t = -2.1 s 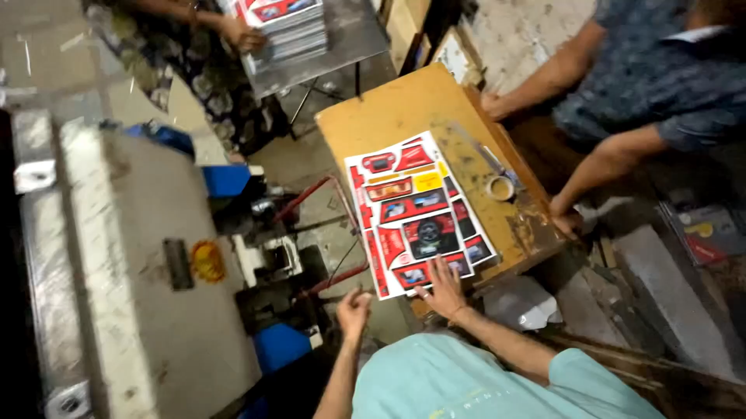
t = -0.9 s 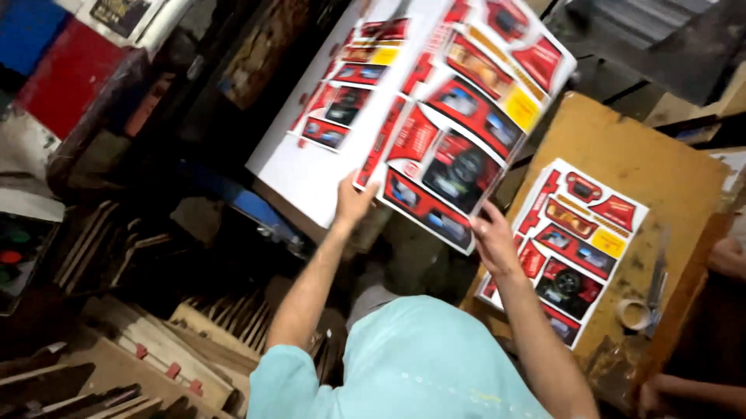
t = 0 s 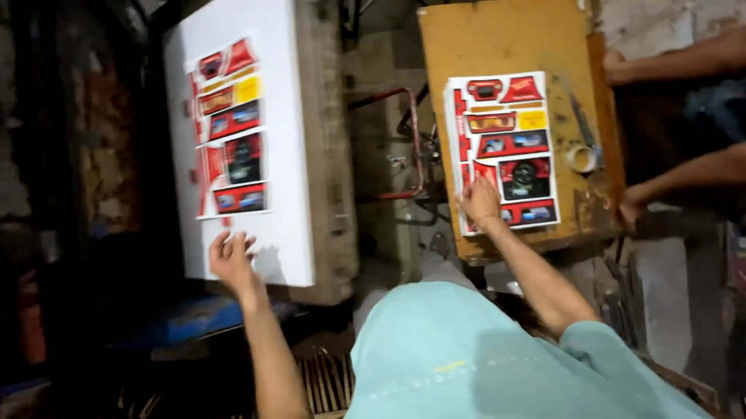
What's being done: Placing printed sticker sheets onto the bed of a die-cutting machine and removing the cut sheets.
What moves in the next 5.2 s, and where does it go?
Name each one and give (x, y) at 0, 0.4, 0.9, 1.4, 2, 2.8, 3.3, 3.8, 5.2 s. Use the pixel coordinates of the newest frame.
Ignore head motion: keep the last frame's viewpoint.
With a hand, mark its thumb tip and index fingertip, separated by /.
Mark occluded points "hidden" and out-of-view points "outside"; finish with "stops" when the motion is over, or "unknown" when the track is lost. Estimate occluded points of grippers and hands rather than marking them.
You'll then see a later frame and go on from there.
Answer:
red printed sticker sheet: (507, 149) (480, 173) (464, 170) (409, 102) (284, 130) hidden hidden hidden hidden
red printed sticker sheet: hidden hidden hidden (486, 153) (486, 153) (486, 153) (457, 159) (431, 134) hidden
left hand: (241, 235)/(228, 231) (412, 244)/(407, 239) (476, 222)/(464, 210) (377, 217)/(368, 205) (249, 201)/(241, 206) (360, 224)/(364, 215) (449, 220)/(435, 209) (411, 193)/(404, 181) (281, 235)/(276, 229)
right hand: (450, 196)/(466, 190) (449, 233)/(458, 231) (509, 224)/(518, 210) (454, 195)/(445, 179) (335, 175)/(331, 162) (443, 224)/(453, 217) (480, 218)/(489, 204) (464, 193)/(453, 180) (417, 227)/(437, 209)

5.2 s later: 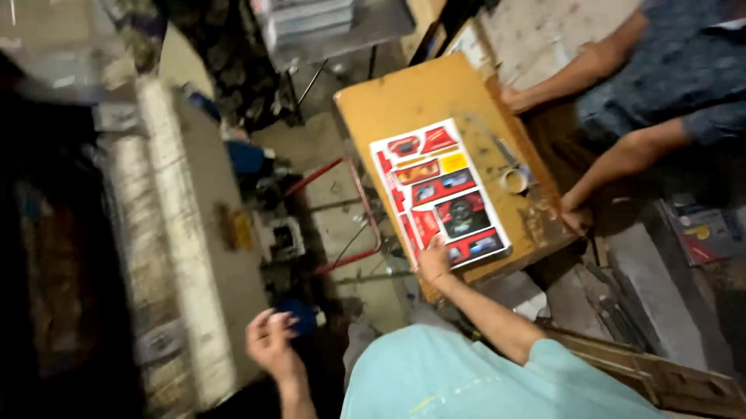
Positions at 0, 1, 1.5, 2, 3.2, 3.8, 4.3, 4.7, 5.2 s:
red printed sticker sheet: (439, 196) (383, 197) (231, 208) (220, 211) hidden outside stops
red printed sticker sheet: hidden (427, 177) (427, 177) (427, 177) (440, 182) (191, 228) (130, 253) outside outside
red printed sticker sheet: hidden hidden hidden hidden hidden (424, 177) (424, 177) (424, 177) (408, 196)
left hand: (277, 315)/(272, 310) (393, 238)/(388, 230) (230, 291)/(225, 293) (217, 285)/(217, 292) (435, 236)/(412, 221) (240, 305)/(229, 300) (218, 285)/(212, 290) (179, 319)/(168, 320) (379, 280)/(377, 268)
right hand: (414, 268)/(428, 245) (439, 230)/(421, 219) (299, 246)/(298, 233) (290, 229)/(283, 222) (474, 230)/(479, 225) (328, 251)/(319, 241) (285, 236)/(282, 224) (340, 215)/(345, 212) (393, 266)/(399, 261)

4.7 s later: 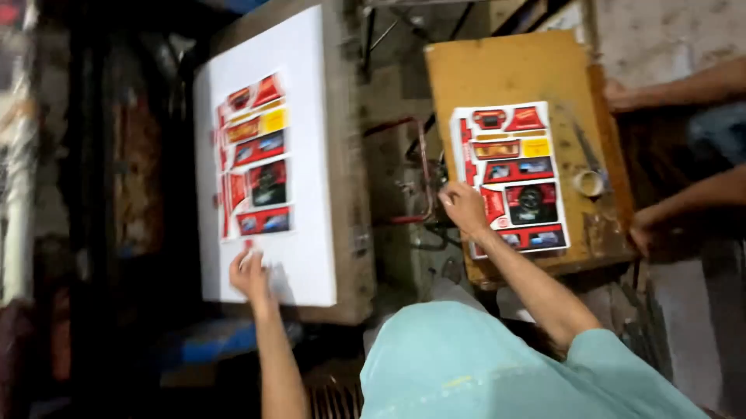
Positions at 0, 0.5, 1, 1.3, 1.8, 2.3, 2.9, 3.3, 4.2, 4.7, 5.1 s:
red printed sticker sheet: (513, 177) (492, 191) (491, 190) (475, 197) (309, 149) (299, 149) hidden hidden (218, 170) stops
red printed sticker sheet: hidden hidden hidden (507, 178) (507, 178) (507, 178) (507, 178) (504, 187) (286, 144) (263, 157) (216, 135)
left hand: (259, 254)/(248, 251) (455, 268)/(454, 255) (496, 240)/(489, 229) (477, 221)/(472, 208) (286, 234)/(279, 236) (270, 229)/(265, 230) (388, 253)/(384, 249) (474, 248)/(465, 237) (282, 226)/(276, 225) (256, 233)/(254, 234) (278, 262)/(270, 257)
right hand: (441, 195)/(445, 193) (463, 257)/(468, 252) (530, 244)/(530, 238) (513, 231)/(498, 212) (364, 207)/(364, 192) (365, 194)/(360, 181) (459, 255)/(471, 247) (553, 215)/(526, 218) (356, 193)/(355, 176) (345, 184)/(336, 172) (446, 233)/(465, 226)

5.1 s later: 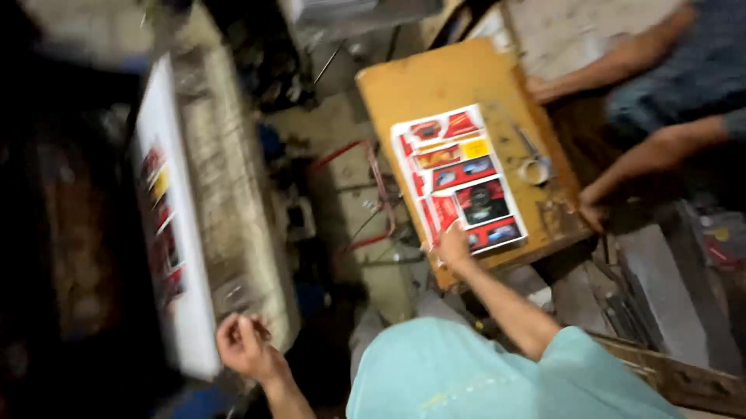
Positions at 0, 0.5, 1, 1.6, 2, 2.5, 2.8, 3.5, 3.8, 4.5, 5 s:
red printed sticker sheet: (458, 184) (459, 201) (431, 189) (257, 193) (249, 200) (147, 237) stops
red printed sticker sheet: hidden hidden (455, 177) (455, 177) (455, 177) (455, 177) (442, 195) (406, 193) (307, 172) (228, 201) outside
left hand: (251, 312)/(242, 309) (464, 285)/(458, 270) (453, 231)/(446, 225) (250, 275)/(243, 275) (237, 276)/(234, 282) (234, 314)/(227, 310) (394, 274)/(391, 267) (416, 224)/(412, 219) (293, 267)/(285, 259) (216, 276)/(212, 282) (217, 293)/(210, 287)
right hand: (422, 248)/(439, 237) (436, 258)/(436, 253) (484, 231)/(471, 220) (325, 232)/(321, 219) (316, 230)/(307, 220) (416, 260)/(431, 251) (418, 265)/(421, 261) (457, 229)/(443, 219) (382, 230)/(371, 219) (291, 232)/(283, 220) (402, 253)/(417, 250)

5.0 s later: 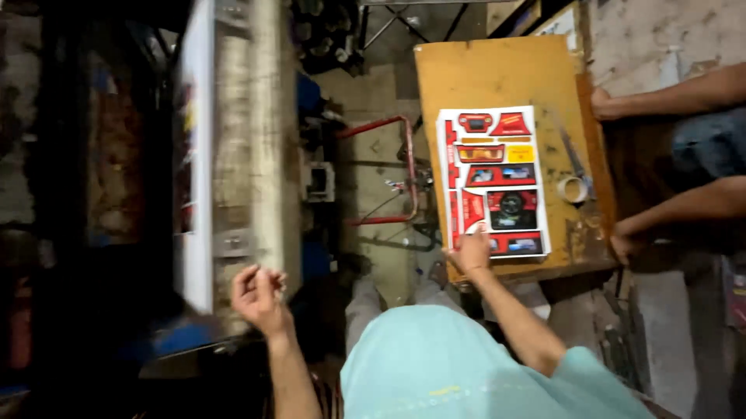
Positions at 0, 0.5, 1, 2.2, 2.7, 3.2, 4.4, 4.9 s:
red printed sticker sheet: (495, 183) (470, 198) (454, 180) outside stops
red printed sticker sheet: hidden hidden (479, 184) (479, 184) (479, 184) (468, 191) (259, 158) (185, 187)
left hand: (271, 267)/(264, 261) (473, 275)/(468, 269) (471, 222)/(465, 211) (220, 260)/(213, 262) (378, 258)/(374, 252) (457, 242)/(446, 233) (260, 223)/(255, 232) (221, 283)/(210, 279)
right hand: (444, 250)/(459, 249) (460, 256)/(463, 249) (493, 225)/(479, 217) (364, 193)/(363, 185) (437, 258)/(440, 251) (485, 244)/(494, 232) (336, 204)/(330, 188) (415, 240)/(437, 224)

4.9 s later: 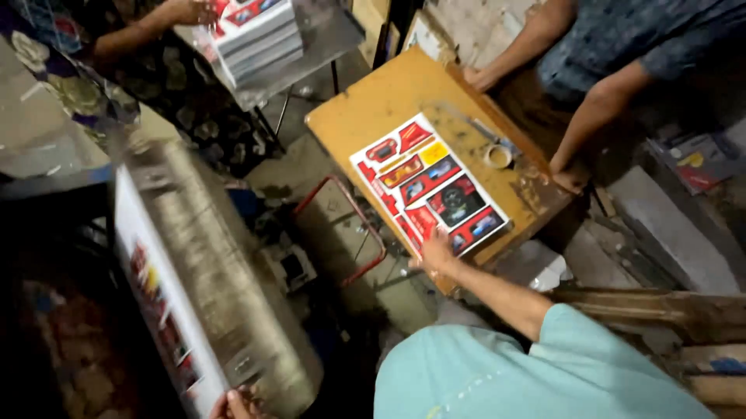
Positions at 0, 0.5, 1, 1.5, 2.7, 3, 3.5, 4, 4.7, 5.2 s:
red printed sticker sheet: (427, 190) (447, 201) (424, 189) (242, 232) hidden hidden hidden (156, 296) stops
red printed sticker sheet: hidden hidden (434, 178) (434, 178) (434, 178) (416, 198) (386, 187) (218, 223) (200, 244) hidden
left hand: (237, 386)/(225, 385) (453, 286)/(448, 277) (435, 234)/(430, 229) (266, 314)/(260, 314) (407, 270)/(398, 259) (437, 270)/(431, 266) (403, 223)/(399, 224) (244, 310)/(236, 311) (205, 334)/(201, 338) (351, 273)/(347, 268)
right hand: (410, 264)/(425, 241) (431, 270)/(433, 265) (469, 229)/(458, 222) (338, 251)/(330, 237) (423, 253)/(425, 250) (420, 254)/(420, 246) (446, 216)/(432, 211) (309, 252)/(300, 236) (312, 234)/(308, 227) (407, 253)/(414, 242)

